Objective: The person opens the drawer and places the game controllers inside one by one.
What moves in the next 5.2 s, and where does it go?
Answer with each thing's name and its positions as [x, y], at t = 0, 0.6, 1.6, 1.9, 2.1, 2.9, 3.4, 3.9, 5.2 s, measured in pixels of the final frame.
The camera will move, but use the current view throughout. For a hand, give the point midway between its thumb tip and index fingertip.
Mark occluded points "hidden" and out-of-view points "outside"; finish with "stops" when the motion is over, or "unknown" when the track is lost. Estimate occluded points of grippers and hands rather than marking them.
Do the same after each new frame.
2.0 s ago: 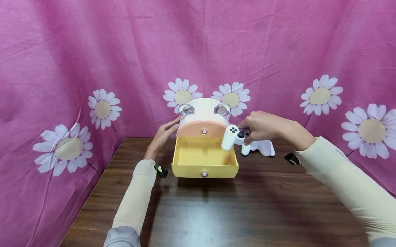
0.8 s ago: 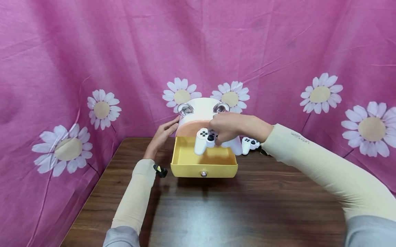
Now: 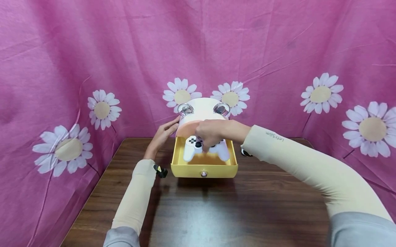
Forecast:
right hand: [208, 149] [203, 154] [204, 152] [206, 150] [206, 150] [213, 162] [214, 174] [210, 178] [209, 180]

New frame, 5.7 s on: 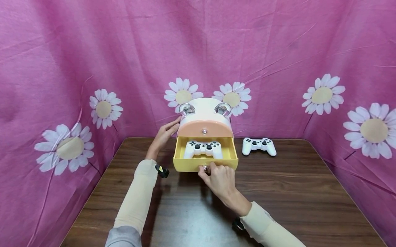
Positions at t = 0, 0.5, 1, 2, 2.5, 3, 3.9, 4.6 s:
yellow drawer: [205, 158] [205, 152] [205, 147] [205, 143] stops
pale green drawer: hidden hidden [198, 155] [198, 155] [198, 155] [198, 155] [202, 155] [205, 160]
right hand: [211, 173] [210, 164] [211, 156] [210, 149] [210, 155] [209, 161] [210, 161] [210, 172]

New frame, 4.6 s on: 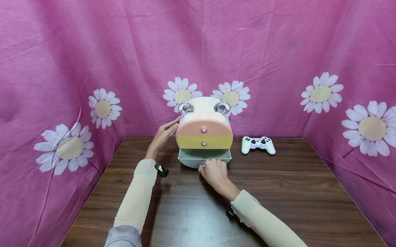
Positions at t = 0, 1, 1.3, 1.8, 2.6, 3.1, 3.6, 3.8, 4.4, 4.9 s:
pale green drawer: [204, 158] [204, 167] [204, 168] stops
right hand: [209, 170] [209, 186] [209, 189] [208, 193] [210, 194] [221, 176] [247, 148] [253, 142] [261, 138] [261, 139]

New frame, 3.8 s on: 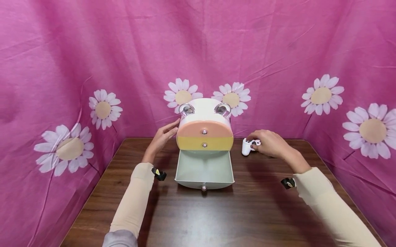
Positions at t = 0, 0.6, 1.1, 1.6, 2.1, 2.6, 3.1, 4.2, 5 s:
white game controller: [253, 145] [253, 145] [253, 145] [257, 145] [258, 147] [258, 147] [259, 147] [262, 145] [261, 144]
right hand: [254, 144] [262, 139] [262, 140] [261, 145] [262, 148] [261, 148] [261, 147] [263, 145] [263, 144]

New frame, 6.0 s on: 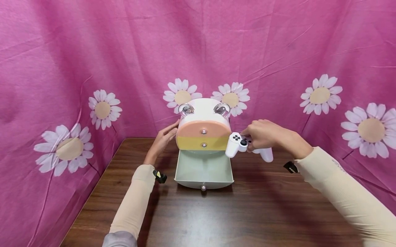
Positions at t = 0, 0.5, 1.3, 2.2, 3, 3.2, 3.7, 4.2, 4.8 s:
white game controller: [249, 145] [240, 146] [224, 149] [209, 156] [205, 161] [205, 162] [205, 165] stops
right hand: [254, 149] [247, 150] [229, 152] [212, 159] [209, 164] [209, 165] [208, 168] stops

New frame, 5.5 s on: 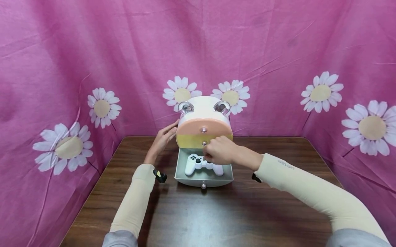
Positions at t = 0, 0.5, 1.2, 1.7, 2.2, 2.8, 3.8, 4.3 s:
pale green drawer: [204, 172] [204, 172] [204, 172] [204, 172] [204, 172] [205, 167] [205, 161] [204, 157]
right hand: [212, 160] [212, 178] [210, 196] [210, 195] [209, 194] [210, 184] [210, 175] [209, 168]

